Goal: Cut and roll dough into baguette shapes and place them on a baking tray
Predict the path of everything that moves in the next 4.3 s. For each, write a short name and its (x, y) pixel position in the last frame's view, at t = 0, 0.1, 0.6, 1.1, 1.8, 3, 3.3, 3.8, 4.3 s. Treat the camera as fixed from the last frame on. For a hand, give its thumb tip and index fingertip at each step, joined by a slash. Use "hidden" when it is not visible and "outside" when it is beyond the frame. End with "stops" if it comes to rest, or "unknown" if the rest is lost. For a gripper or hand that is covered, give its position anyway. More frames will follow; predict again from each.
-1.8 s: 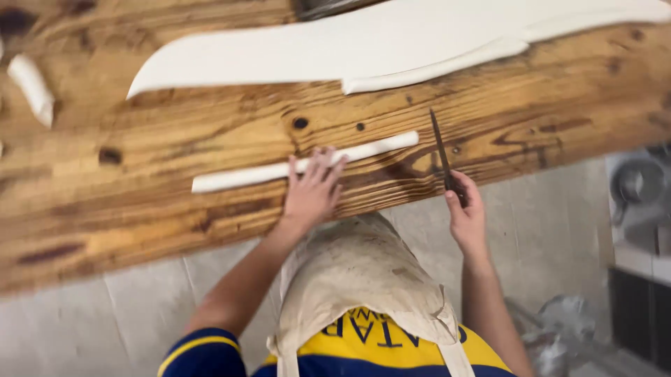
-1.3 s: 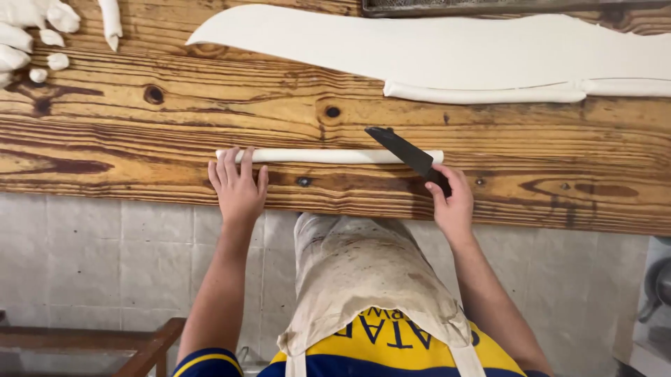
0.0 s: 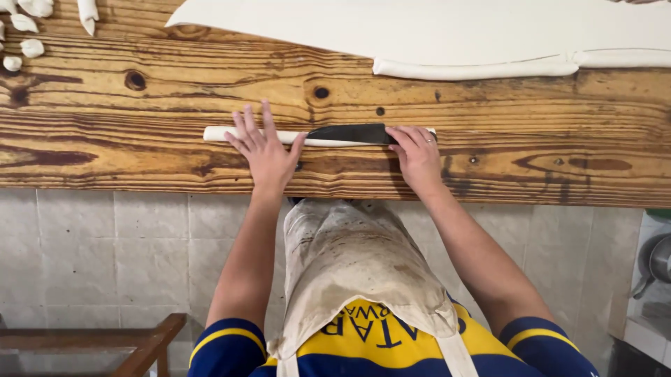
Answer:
black kitchen knife: (370, 134) (371, 133) (346, 142) (222, 151) (461, 181) (504, 163) stops
long white dough roll: (320, 138) (319, 138) (309, 139) (303, 140) (326, 138) (341, 118) (343, 137) (342, 124) (341, 132)
left hand: (303, 132)/(264, 104) (306, 132)/(270, 102) (231, 142)/(217, 115) (220, 148)/(211, 129) (259, 121)/(245, 92) (290, 96)/(274, 65) (314, 177)/(309, 142) (374, 156)/(365, 117) (370, 146)/(364, 113)
right hand: (388, 146)/(387, 131) (388, 147)/(387, 131) (334, 161)/(341, 160) (229, 182)/(245, 161) (443, 193)/(464, 189) (399, 106)/(411, 73) (395, 173)/(396, 142) (372, 152)/(369, 121) (381, 149)/(379, 118)

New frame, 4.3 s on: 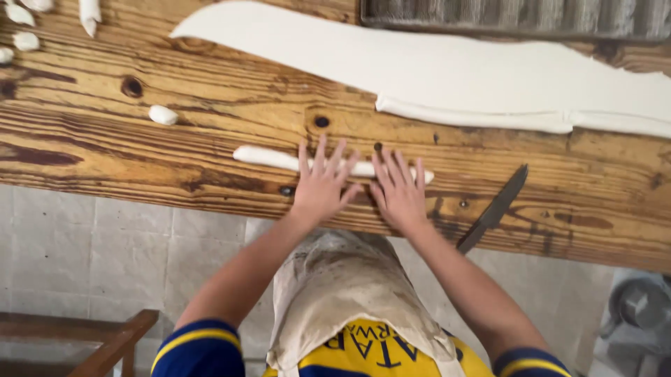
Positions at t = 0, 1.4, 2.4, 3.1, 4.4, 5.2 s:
black kitchen knife: (493, 212) (493, 212) hidden (498, 192) (590, 182) (590, 182)
long white dough roll: (333, 165) outside outside outside stops
long white dough roll: (474, 119) (474, 119) (474, 119) (474, 119) (479, 115) (434, 144)
left hand: (361, 184)/(358, 150) (376, 95)/(376, 76) outside (396, 109)/(402, 109) (436, 115)/(430, 85) (387, 117)/(372, 87)
right hand: (371, 186)/(373, 155) outside outside (461, 204)/(466, 186) (536, 119)/(545, 91) (492, 112)/(506, 81)

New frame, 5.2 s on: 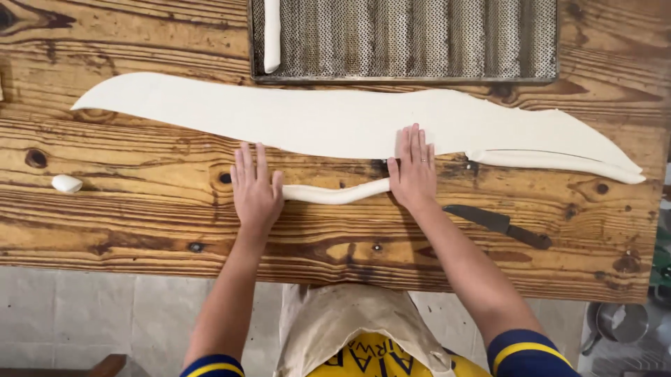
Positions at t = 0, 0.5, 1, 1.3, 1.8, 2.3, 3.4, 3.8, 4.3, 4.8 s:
long white dough roll: (335, 196) (338, 203) (341, 224) (338, 204) (332, 197) (328, 202) (338, 212) (340, 205) (339, 220) (336, 219)
left hand: (280, 175)/(263, 147) (311, 186)/(280, 157) (367, 242)/(357, 205) (363, 206)/(359, 170) (324, 183)/(312, 152) (279, 183)/(273, 156) (284, 229)/(277, 209) (310, 206)/(311, 178) (347, 240)/(350, 217) (280, 235)/(273, 217)
right hand: (386, 164)/(398, 133) (373, 181)/(389, 149) (355, 237)/(354, 207) (356, 201)/(357, 170) (372, 182)/(376, 154) (386, 189)/(384, 162) (395, 213)/(391, 188) (388, 232)/(381, 206) (410, 239)/(408, 219) (501, 236)/(514, 217)

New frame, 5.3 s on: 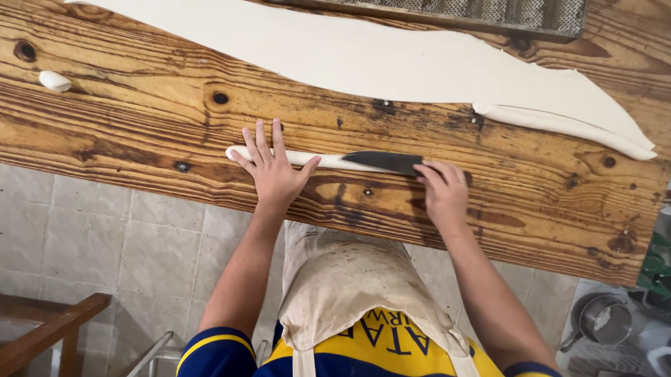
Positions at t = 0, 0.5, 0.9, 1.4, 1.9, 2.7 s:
black kitchen knife: (407, 164) (385, 162) (394, 187) (475, 176) (475, 176) hidden
long white dough roll: (330, 161) (327, 160) (329, 158) (336, 158) (349, 157) outside
left hand: (319, 157)/(275, 120) (319, 159)/(273, 118) (304, 161)/(278, 127) (281, 173)/(288, 152) (308, 201)/(312, 187) outside
right hand: (422, 175)/(419, 166) (395, 172)/(393, 164) (411, 203)/(411, 191) (410, 177)/(413, 154) (392, 121)/(388, 118) outside

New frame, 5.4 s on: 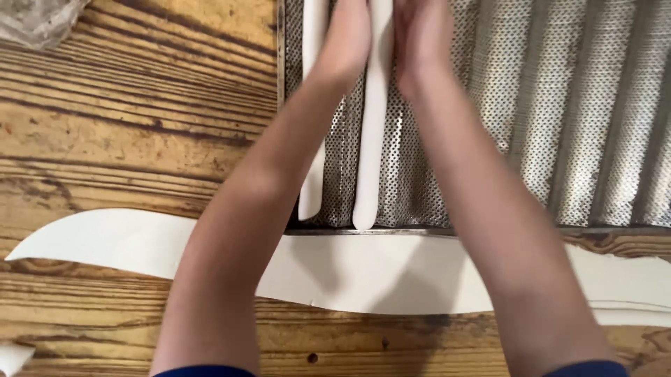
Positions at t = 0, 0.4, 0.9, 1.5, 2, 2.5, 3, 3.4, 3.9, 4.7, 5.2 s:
long white dough roll: (377, 79) (374, 69) (373, 86) (390, 199) stops
long white dough roll: (634, 316) (634, 316) (634, 316) (634, 316) (634, 316) (642, 317) (629, 370) outside outside outside outside
left hand: outside (349, 28)/(370, 0) (350, 77)/(354, 41) outside/(366, 363) outside (625, 358)/(641, 327) outside/(598, 364) outside outside outside outside
right hand: outside (435, 14)/outside (429, 67)/(403, 41) (491, 376)/(506, 356) outside outside outside outside outside/(488, 363) outside/(525, 355) outside/(536, 360)

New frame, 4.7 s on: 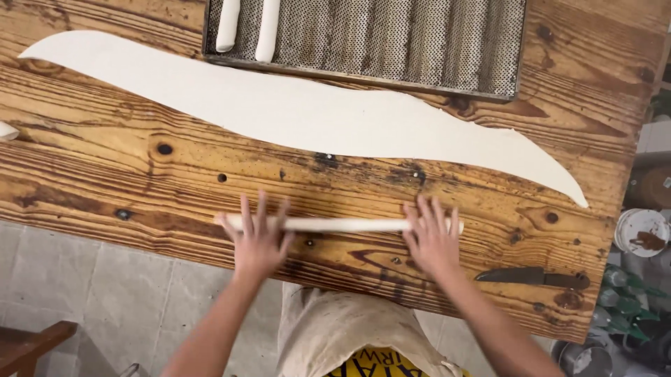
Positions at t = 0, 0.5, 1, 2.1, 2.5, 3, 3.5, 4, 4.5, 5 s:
black kitchen knife: (533, 276) (533, 276) (533, 276) (434, 263) (406, 234) (404, 234) (263, 261) (291, 302) (499, 272) (508, 255)
long white dough roll: (341, 225) (339, 242) (344, 204) (346, 234) (343, 239) (336, 239) (325, 240) (343, 247) (362, 237) (374, 231)
left hand: (294, 228)/(289, 196) (269, 248)/(266, 218) (279, 200)/(263, 168) (326, 267)/(320, 246) (335, 243)/(315, 223) (336, 238)/(310, 211) (250, 242)/(242, 224) (215, 235)/(194, 218) (313, 199)/(300, 168) (310, 241)/(305, 223)
right hand: (403, 229)/(405, 201) (419, 246)/(422, 218) (420, 211)/(432, 182) (468, 271)/(467, 256) (434, 243)/(435, 228) (424, 247)/(421, 231) (264, 288)/(279, 271) (294, 317)/(307, 303) (482, 293)/(505, 284) (442, 237)/(450, 216)

